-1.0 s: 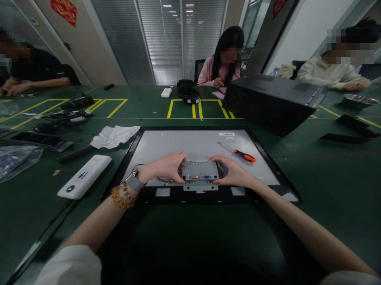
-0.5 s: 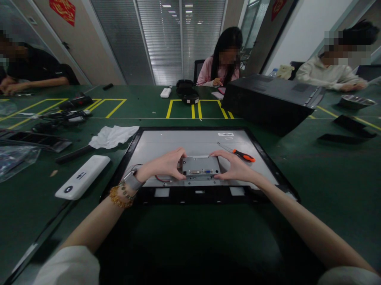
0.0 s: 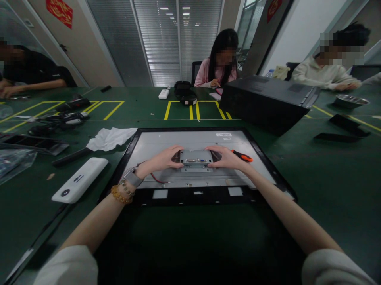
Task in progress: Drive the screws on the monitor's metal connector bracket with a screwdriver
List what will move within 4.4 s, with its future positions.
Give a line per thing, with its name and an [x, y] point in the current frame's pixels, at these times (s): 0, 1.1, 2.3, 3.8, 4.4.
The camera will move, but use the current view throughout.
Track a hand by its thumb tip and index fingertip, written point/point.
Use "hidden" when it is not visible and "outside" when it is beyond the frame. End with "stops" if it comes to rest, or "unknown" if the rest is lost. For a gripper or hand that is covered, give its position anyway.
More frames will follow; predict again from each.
metal connector bracket: [196, 160] [196, 159] [198, 175] stops
left hand: [184, 165]/[186, 151] [184, 165]/[186, 149] [182, 183]/[185, 168] [190, 177]/[191, 164] [189, 181]/[191, 187]
right hand: [208, 165]/[204, 150] [208, 165]/[204, 149] [213, 182]/[208, 163] [238, 155]/[237, 150] [242, 158]/[240, 155]

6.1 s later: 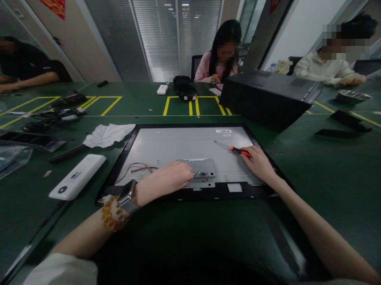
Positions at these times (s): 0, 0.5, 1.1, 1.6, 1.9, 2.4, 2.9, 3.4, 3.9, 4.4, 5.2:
left hand: [187, 179]/[186, 185] [185, 179]/[183, 185] [185, 178]/[181, 185] [185, 179]/[181, 186] [185, 179]/[182, 186] [199, 182]/[201, 182] [205, 179]/[200, 183] [208, 180]/[203, 184] [208, 182]/[203, 185] [206, 183]/[203, 186] [194, 155]/[196, 155]

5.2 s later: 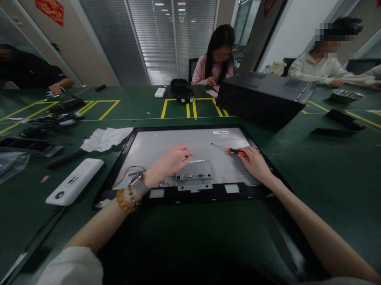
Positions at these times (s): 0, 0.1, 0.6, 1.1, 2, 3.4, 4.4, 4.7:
orange and black screwdriver: [230, 150] [230, 148] [207, 148] [198, 161] [191, 167] stops
left hand: [191, 157]/[193, 157] [181, 150]/[183, 151] [175, 152]/[180, 146] stops
right hand: [239, 154]/[235, 151] [240, 153]/[235, 149] [217, 139]/[215, 136] [202, 156]/[199, 151] [197, 170]/[191, 154] [202, 164]/[190, 153] [201, 166]/[189, 152] [196, 169]/[189, 157]

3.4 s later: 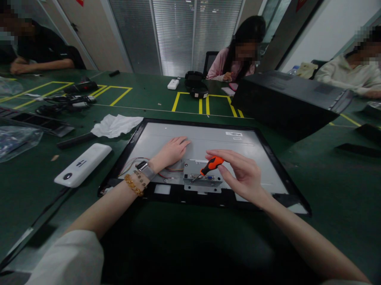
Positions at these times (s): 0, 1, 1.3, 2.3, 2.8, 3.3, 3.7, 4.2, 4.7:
right hand: [219, 167]/[209, 154] [217, 169]/[208, 153] [211, 172]/[207, 158] [217, 166]/[208, 155] [218, 165]/[209, 154] [216, 166]/[209, 149] [221, 169]/[206, 154] [222, 167]/[207, 155] [216, 167]/[209, 161]

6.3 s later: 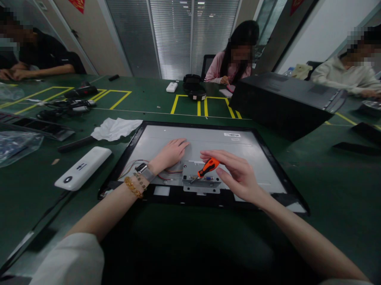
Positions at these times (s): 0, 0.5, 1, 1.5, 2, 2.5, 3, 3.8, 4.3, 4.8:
right hand: [217, 171]/[204, 154] [211, 171]/[202, 160] [210, 173]/[204, 164] [211, 170]/[204, 156] [212, 168]/[205, 149] [214, 170]/[204, 150] [217, 167]/[206, 150] [216, 166]/[205, 149] [217, 170]/[204, 153] [213, 170]/[204, 154]

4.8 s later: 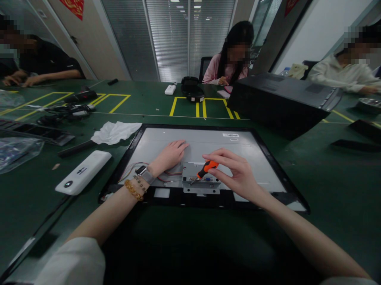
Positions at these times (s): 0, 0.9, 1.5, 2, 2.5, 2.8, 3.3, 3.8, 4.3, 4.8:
orange and black screwdriver: [204, 171] [203, 170] [203, 169] [205, 172] [205, 172] [207, 169] [207, 171] [206, 171] [220, 164] [248, 174]
right hand: [211, 170]/[202, 155] [215, 169]/[202, 152] [216, 169]/[203, 153] [211, 171]/[203, 165] [211, 172]/[200, 155] [214, 168]/[203, 151] [208, 170]/[204, 162] [211, 176]/[206, 166] [227, 164]/[230, 150] [258, 174]/[265, 162]

